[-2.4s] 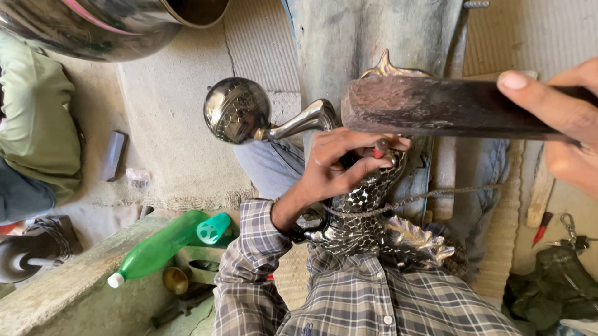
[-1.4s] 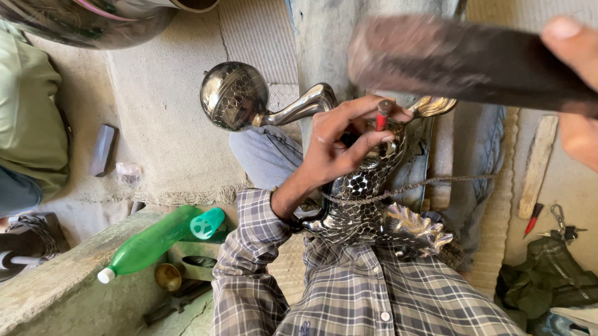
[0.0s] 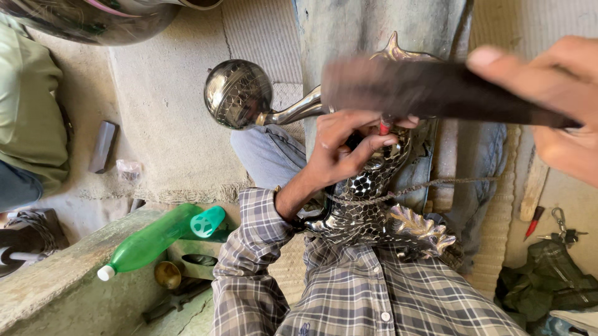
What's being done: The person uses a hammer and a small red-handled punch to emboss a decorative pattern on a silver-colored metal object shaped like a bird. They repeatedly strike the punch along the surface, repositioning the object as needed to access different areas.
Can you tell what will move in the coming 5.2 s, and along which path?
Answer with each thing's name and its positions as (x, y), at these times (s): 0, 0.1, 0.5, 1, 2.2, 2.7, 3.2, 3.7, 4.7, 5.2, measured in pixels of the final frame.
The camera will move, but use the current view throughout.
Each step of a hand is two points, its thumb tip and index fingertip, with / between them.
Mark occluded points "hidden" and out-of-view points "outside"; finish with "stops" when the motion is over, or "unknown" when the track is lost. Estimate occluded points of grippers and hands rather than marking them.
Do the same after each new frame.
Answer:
dark wooden mallet stick: (444, 91) (527, 50) (462, 71) (434, 98) (549, 185) (532, 160) (540, 211) (532, 222) (450, 129) (437, 132)
small red-handled punch: (385, 128) (387, 125) (385, 124) (379, 127) hidden (324, 148) (359, 141) (362, 143) (372, 144) (368, 146)
engraved metal horse figurine: (366, 182) (366, 182) (366, 182) (366, 182) (366, 182) (366, 182) (347, 181) (345, 182) (349, 185) (352, 185)
left hand: (392, 143)/(394, 117) (391, 142)/(394, 112) (391, 141)/(393, 114) (383, 138)/(382, 120) outside (335, 162)/(331, 136) (364, 154)/(368, 125) (363, 158)/(369, 132) (371, 157)/(382, 133) (367, 161)/(375, 135)
right hand: (548, 111)/(484, 79) (542, 110)/(489, 74) (543, 104)/(498, 66) (537, 106)/(490, 70) (489, 167)/(579, 161) (473, 170)/(518, 155) (497, 203)/(514, 208) (525, 188)/(542, 183) (495, 174)/(488, 142) (475, 187)/(496, 133)

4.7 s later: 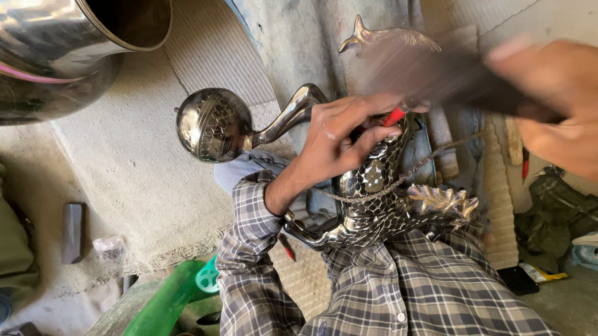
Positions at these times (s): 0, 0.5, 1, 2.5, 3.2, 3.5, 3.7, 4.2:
dark wooden mallet stick: (458, 82) (454, 84) (580, 99) (476, 92) (429, 98) (426, 105) (461, 61) (419, 107)
small red-handled punch: (394, 116) (390, 119) (384, 127) (383, 132) (354, 143) (358, 138) (361, 135) hidden
left hand: (395, 131)/(406, 97) (391, 137)/(397, 104) (385, 144)/(393, 110) (380, 150)/(388, 118) (363, 148)/(358, 132) (362, 147)/(360, 130) (371, 147)/(370, 126) (368, 147)/(365, 135)
right hand: (521, 112)/(507, 80) (514, 128)/(527, 60) (530, 117)/(541, 96) (533, 114)/(498, 84) (502, 102)/(474, 71) (512, 103)/(480, 76) (524, 96)/(507, 62) (516, 105)/(471, 70)

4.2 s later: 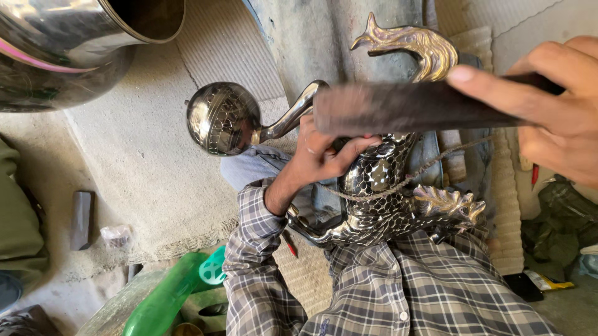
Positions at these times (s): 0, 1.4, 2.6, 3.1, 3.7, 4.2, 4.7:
dark wooden mallet stick: (425, 106) (446, 114) (438, 74) (411, 100) (414, 99) (540, 45) (426, 49)
small red-handled punch: hidden hidden (359, 126) hidden hidden (348, 113) (345, 112)
left hand: (372, 144)/(370, 131) (367, 148)/(371, 135) (367, 140)/(368, 118) (366, 136)/(369, 114) (362, 136)/(363, 118) (353, 127)/(348, 96) (349, 129)/(346, 100)
right hand: (522, 107)/(478, 71) (535, 108)/(503, 78) (538, 93)/(518, 85) (494, 96)/(465, 51) (498, 90)/(457, 55) (491, 92)/(502, 91) (471, 91)/(445, 45)

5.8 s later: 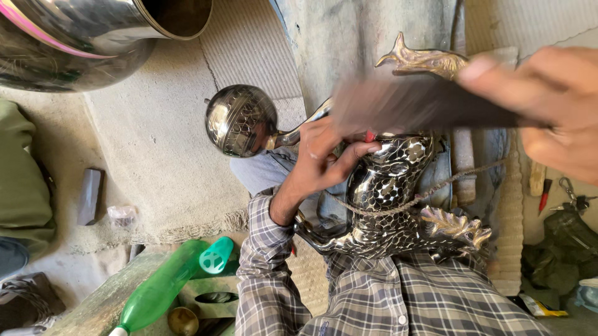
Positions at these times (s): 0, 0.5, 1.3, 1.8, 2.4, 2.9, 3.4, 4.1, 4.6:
dark wooden mallet stick: (435, 105) (533, 71) (582, 148) (563, 153) (586, 97) (593, 59) (502, 54) (524, 47) (511, 69)
small red-handled punch: (369, 136) (370, 246) outside (418, 92) (440, 80) (451, 80) (460, 77) (460, 77) (451, 85)
engraved metal horse figurine: (383, 182) (390, 178) (390, 178) (390, 178) (397, 166) stops
left hand: (375, 150)/(377, 128) (347, 307)/(356, 288) outside (418, 112)/(424, 84) (443, 108)/(445, 54) (446, 109)/(459, 55) (453, 102)/(475, 53) (455, 107)/(474, 57) (446, 109)/(467, 60)
right hand: (528, 102)/(484, 63) (529, 120)/(546, 102) (529, 182)/outside (494, 166)/(525, 145) (539, 121)/(557, 117) (548, 95)/(562, 98) (539, 74)/(550, 74) (541, 74)/(552, 70) (545, 76)/(557, 70)

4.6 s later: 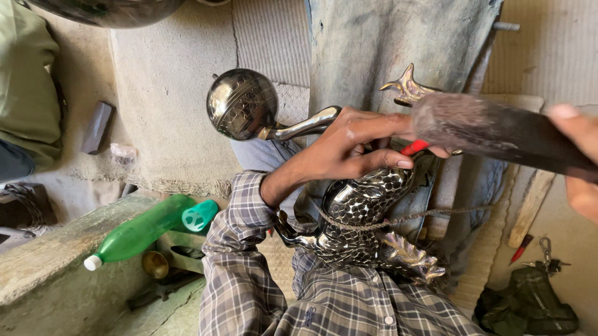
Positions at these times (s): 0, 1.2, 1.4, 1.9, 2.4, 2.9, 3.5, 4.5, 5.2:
dark wooden mallet stick: (505, 133) (571, 103) (528, 124) (495, 127) (537, 98) (502, 117) (559, 71) (501, 116) (509, 114)
small red-handled punch: (416, 147) (414, 148) (404, 141) (396, 143) (397, 141) (398, 143) (397, 142) (389, 142) (380, 148)
engraved metal horse figurine: (364, 194) (363, 196) (361, 197) (357, 196) (357, 196) (356, 197) (355, 197) (351, 197) (347, 198)
left hand: (407, 165)/(434, 130) (401, 162)/(429, 131) (398, 161)/(417, 124) (394, 164)/(410, 133) (392, 161)/(407, 128) (392, 162)/(409, 129) (391, 163)/(407, 124) (386, 160)/(400, 125) (381, 166)/(393, 135)
right hand: (530, 152)/(546, 149) (526, 151)/(547, 148) (526, 152)/(548, 150) (537, 161)/(556, 158) (534, 157)/(553, 154) (513, 143)/(537, 140) (514, 141)/(538, 145) (525, 147)/(542, 145) (543, 165)/(553, 157)

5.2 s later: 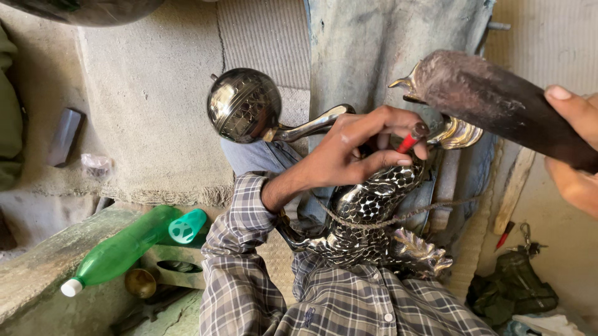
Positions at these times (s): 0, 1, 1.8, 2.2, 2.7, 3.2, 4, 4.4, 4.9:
dark wooden mallet stick: (505, 107) (483, 105) (538, 109) (475, 110) (447, 131) (459, 131) (457, 125) (442, 133) (451, 127)
small red-handled punch: (408, 142) (392, 146) (391, 149) (383, 148) (379, 152) stops
engraved metal horse figurine: (371, 194) (361, 199) (358, 200) (357, 201) stops
left hand: (408, 160)/(423, 127) (387, 162)/(400, 140) (387, 162)/(403, 136) (382, 164)/(395, 137) (380, 166)/(391, 141) (379, 169)/(390, 145) (381, 165)/(391, 136) (380, 168)/(388, 145) (380, 164)/(390, 140)
right hand: (539, 153)/(548, 145) (509, 161)/(512, 147) (511, 157)/(509, 145) (518, 148)/(510, 102) (523, 157)/(513, 108) (522, 157)/(488, 115) (522, 154)/(495, 108) (516, 155)/(493, 108) (533, 148)/(497, 109)

